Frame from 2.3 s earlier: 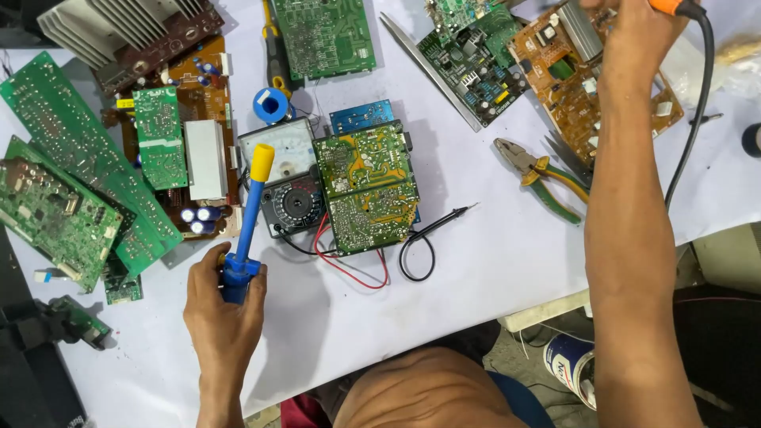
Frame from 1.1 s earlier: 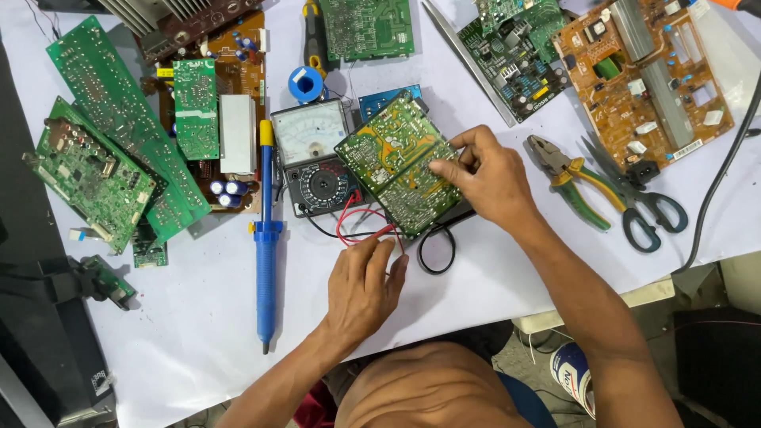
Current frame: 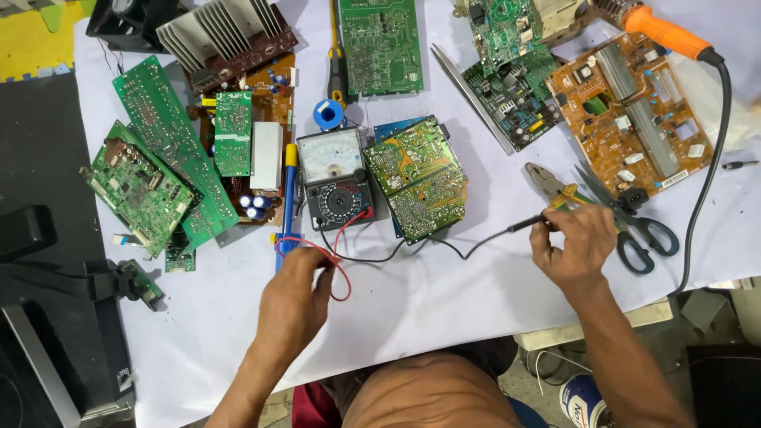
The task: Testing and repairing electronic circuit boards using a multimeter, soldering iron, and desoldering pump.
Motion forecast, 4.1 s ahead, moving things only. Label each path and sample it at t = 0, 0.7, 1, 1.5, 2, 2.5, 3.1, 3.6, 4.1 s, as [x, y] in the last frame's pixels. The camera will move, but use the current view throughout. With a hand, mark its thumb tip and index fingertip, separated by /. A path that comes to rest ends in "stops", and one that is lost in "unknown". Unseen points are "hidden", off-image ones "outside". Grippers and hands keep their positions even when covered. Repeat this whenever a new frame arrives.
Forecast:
red multimeter probe: [326, 256] [336, 242] [378, 266] [409, 228] [360, 181] [353, 187] [365, 201] [386, 208] [391, 204]
black multimeter probe: [529, 222] [430, 300] [409, 250] [471, 252] [479, 163] [458, 183] [464, 189] [475, 192] [480, 183]
left hand: [328, 273]/[328, 256] [332, 245]/[327, 217] [375, 268]/[370, 249] [369, 247]/[371, 216] [386, 175]/[391, 168] [377, 178]/[378, 166] [390, 196]/[387, 184] [411, 200]/[408, 186] [414, 196]/[410, 185]
right hand: [539, 223]/[552, 213] [405, 305]/[400, 305] [388, 277]/[392, 256] [421, 238]/[443, 242] [456, 165]/[458, 147] [434, 182]/[450, 153] [443, 182]/[449, 164] [442, 190]/[440, 182] [446, 180]/[441, 179]

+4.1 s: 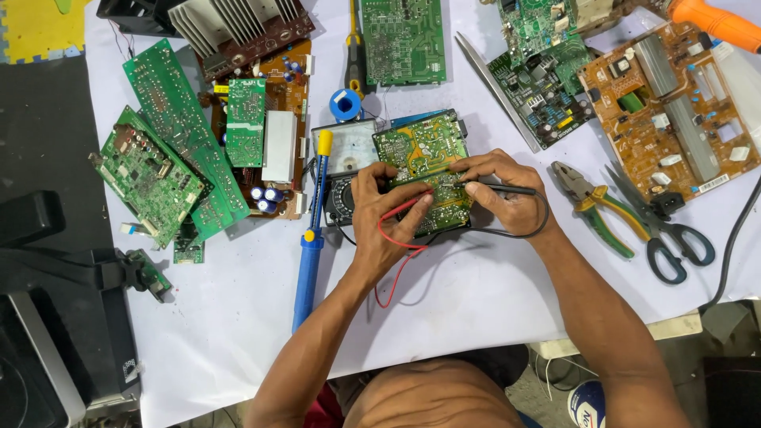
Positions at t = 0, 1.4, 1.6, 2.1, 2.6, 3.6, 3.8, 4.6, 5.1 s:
red multimeter probe: [405, 206] [411, 211] [404, 208] [392, 215] [389, 211] [395, 211] [396, 210] [391, 208] [384, 211]
black multimeter probe: [504, 188] [508, 187] [499, 192] [507, 189] [483, 201] [496, 199] [497, 198] [499, 196] [493, 195]
left hand: [431, 198]/[428, 187] [434, 204]/[432, 189] [426, 200]/[424, 186] [418, 207]/[416, 199] [413, 207]/[413, 198] [419, 208]/[419, 198] [418, 207]/[418, 198] [416, 204]/[415, 195] [410, 204]/[410, 197]
right hand: [465, 183]/[460, 182] [471, 181]/[466, 180] [466, 184]/[463, 179] [470, 184]/[464, 182] [451, 204]/[446, 192] [462, 201]/[455, 196] stops

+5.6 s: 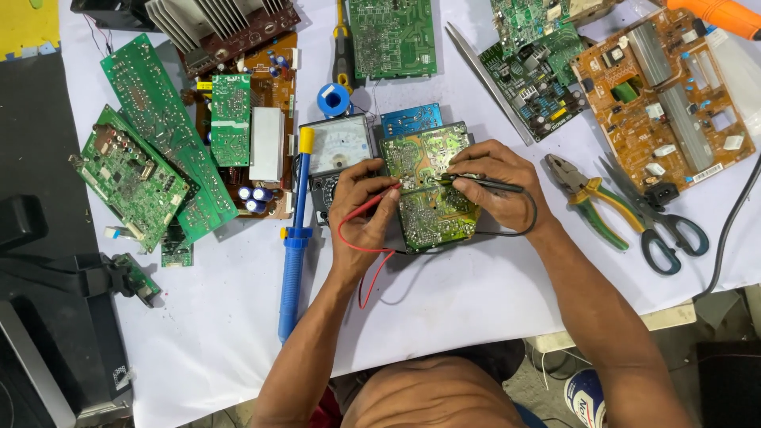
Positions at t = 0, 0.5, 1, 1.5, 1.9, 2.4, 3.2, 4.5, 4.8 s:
green and yellow circuit board: [430, 188] [433, 189] [433, 204] [433, 207] stops
black multimeter probe: [489, 183] [484, 178] [468, 174] stops
right hand: [456, 178]/[447, 168] [450, 171]/[440, 164] [429, 177]/[425, 167] [436, 176]/[428, 173] [434, 166]/[428, 161] stops

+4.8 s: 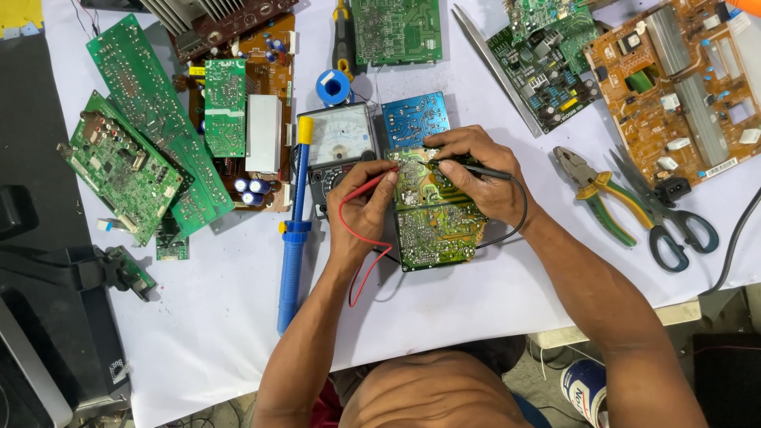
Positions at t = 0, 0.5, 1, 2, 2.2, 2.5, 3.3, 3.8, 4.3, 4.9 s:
black multimeter probe: [477, 170] [477, 171] [478, 176] [473, 176] [469, 178] [471, 184] [459, 176] [455, 180] stops
right hand: [441, 160]/[435, 157] [443, 159]/[434, 156] [440, 174]/[434, 168] [433, 177]/[425, 164] [426, 176]/[427, 166] [429, 177]/[429, 168] [419, 175]/[416, 167] stops

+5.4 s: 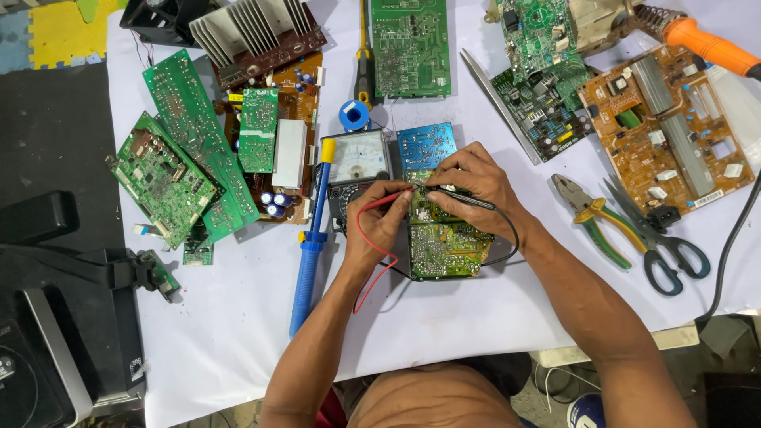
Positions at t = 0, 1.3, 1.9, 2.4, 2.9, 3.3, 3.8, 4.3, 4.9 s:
green and yellow circuit board: [448, 222] [437, 214] stops
right hand: [430, 191]/[424, 184] [435, 191]/[435, 187] [438, 180]/[436, 178] [431, 197]/[432, 187] [433, 201]/[434, 191] [436, 186]/[432, 179] [437, 182]/[433, 173] [431, 186]/[431, 174] [433, 181]/[433, 169]

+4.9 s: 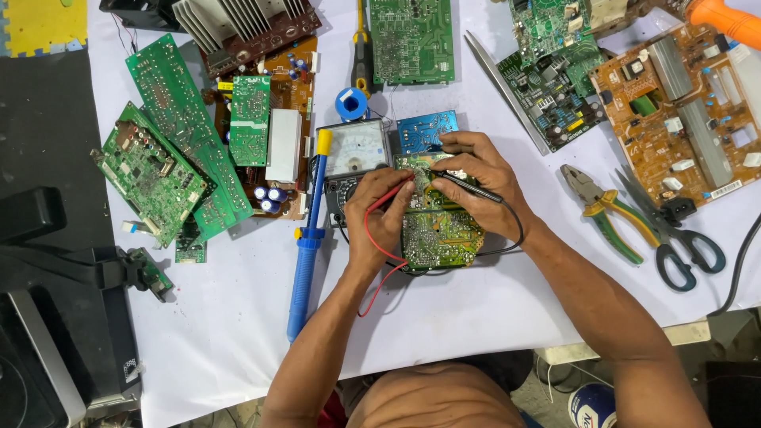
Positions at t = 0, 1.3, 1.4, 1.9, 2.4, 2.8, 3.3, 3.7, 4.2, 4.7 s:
right hand: [434, 178]/[434, 164] [438, 183]/[433, 173] [435, 184]/[431, 172] [437, 183]/[433, 175] [435, 189]/[432, 182] [435, 188]/[437, 182] [441, 180]/[438, 175] [441, 178]/[435, 173] [445, 189]/[439, 178] [447, 190]/[440, 182]

